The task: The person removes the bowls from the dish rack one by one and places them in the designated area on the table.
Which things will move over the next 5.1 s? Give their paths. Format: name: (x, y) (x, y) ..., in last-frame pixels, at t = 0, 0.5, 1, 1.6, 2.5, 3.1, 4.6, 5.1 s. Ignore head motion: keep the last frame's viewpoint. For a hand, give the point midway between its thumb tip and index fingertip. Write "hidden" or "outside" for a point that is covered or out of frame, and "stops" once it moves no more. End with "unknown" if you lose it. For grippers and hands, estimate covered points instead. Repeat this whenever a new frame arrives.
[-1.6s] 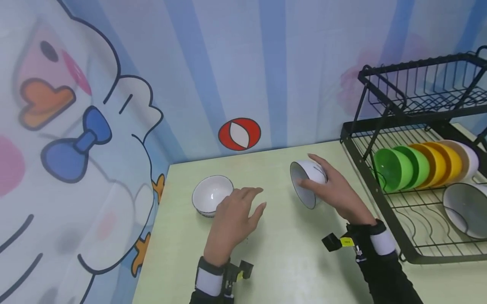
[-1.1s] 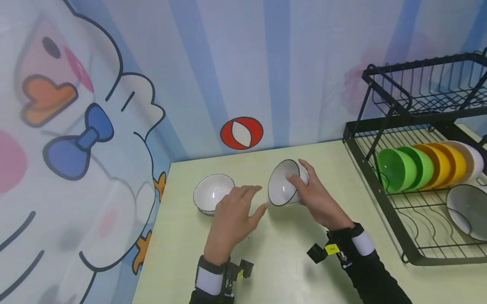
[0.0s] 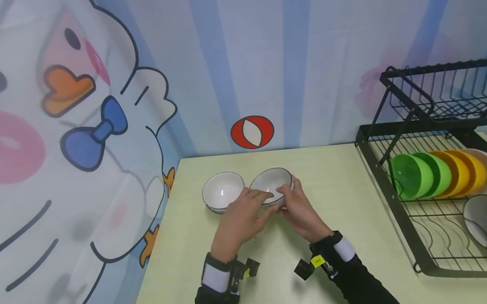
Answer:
right hand: (279, 178) (280, 181) (283, 178) (278, 179) (278, 178) (278, 179) (309, 169) (328, 164)

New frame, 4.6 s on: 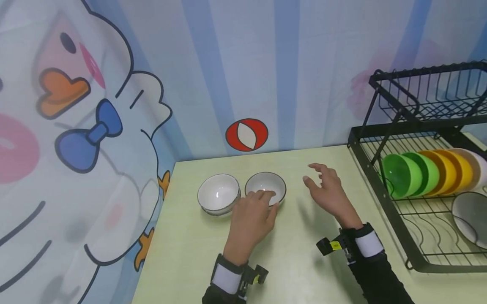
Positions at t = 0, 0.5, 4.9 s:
left hand: (273, 196) (274, 196) (297, 209)
right hand: (303, 170) (321, 165) unknown

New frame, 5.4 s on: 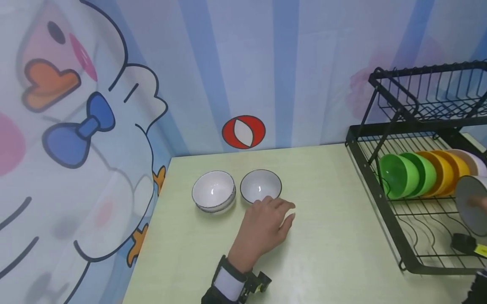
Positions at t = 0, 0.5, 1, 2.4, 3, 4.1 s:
white bowl with dark rim: hidden (459, 196) (446, 191) (400, 181) (359, 180) (311, 183)
left hand: (289, 205) (284, 203) (281, 202) (275, 198) (271, 198) (263, 193)

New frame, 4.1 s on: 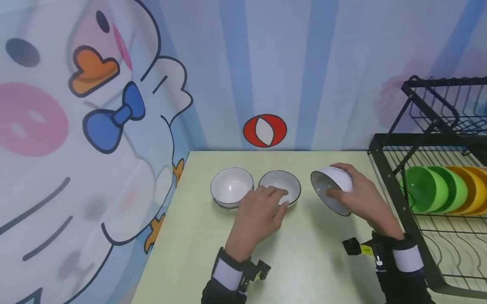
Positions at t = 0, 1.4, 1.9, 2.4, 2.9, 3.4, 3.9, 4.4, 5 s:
white bowl with dark rim: (332, 188) (281, 178) (284, 179) (281, 182) stops
right hand: (321, 175) (290, 160) (296, 162) (299, 162) (297, 163) (298, 163) (298, 164) (299, 166) (308, 167)

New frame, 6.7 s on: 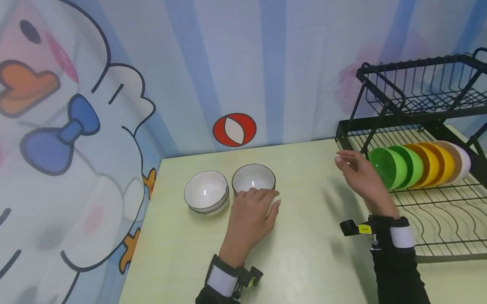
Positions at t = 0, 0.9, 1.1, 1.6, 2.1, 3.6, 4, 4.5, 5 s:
left hand: (275, 194) (281, 197) (285, 198) (290, 201) (293, 203) (280, 196) (278, 195) stops
right hand: (329, 154) (371, 150) (378, 150) (383, 152) (379, 154) (383, 158) stops

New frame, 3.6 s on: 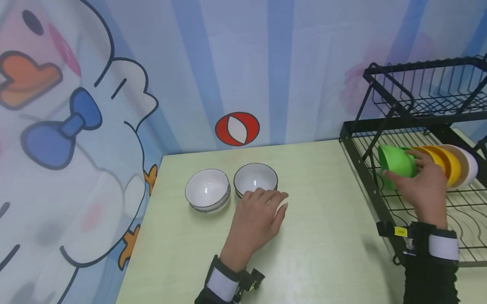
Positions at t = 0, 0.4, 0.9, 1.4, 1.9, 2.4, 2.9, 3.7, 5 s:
green plastic bowl: (396, 166) (395, 165) (394, 165) (393, 164) (393, 165) (393, 166) (380, 167) (357, 165) (298, 171)
right hand: (387, 161) (389, 160) (389, 159) (389, 158) (387, 157) (387, 159) (377, 158) (354, 156) (302, 163)

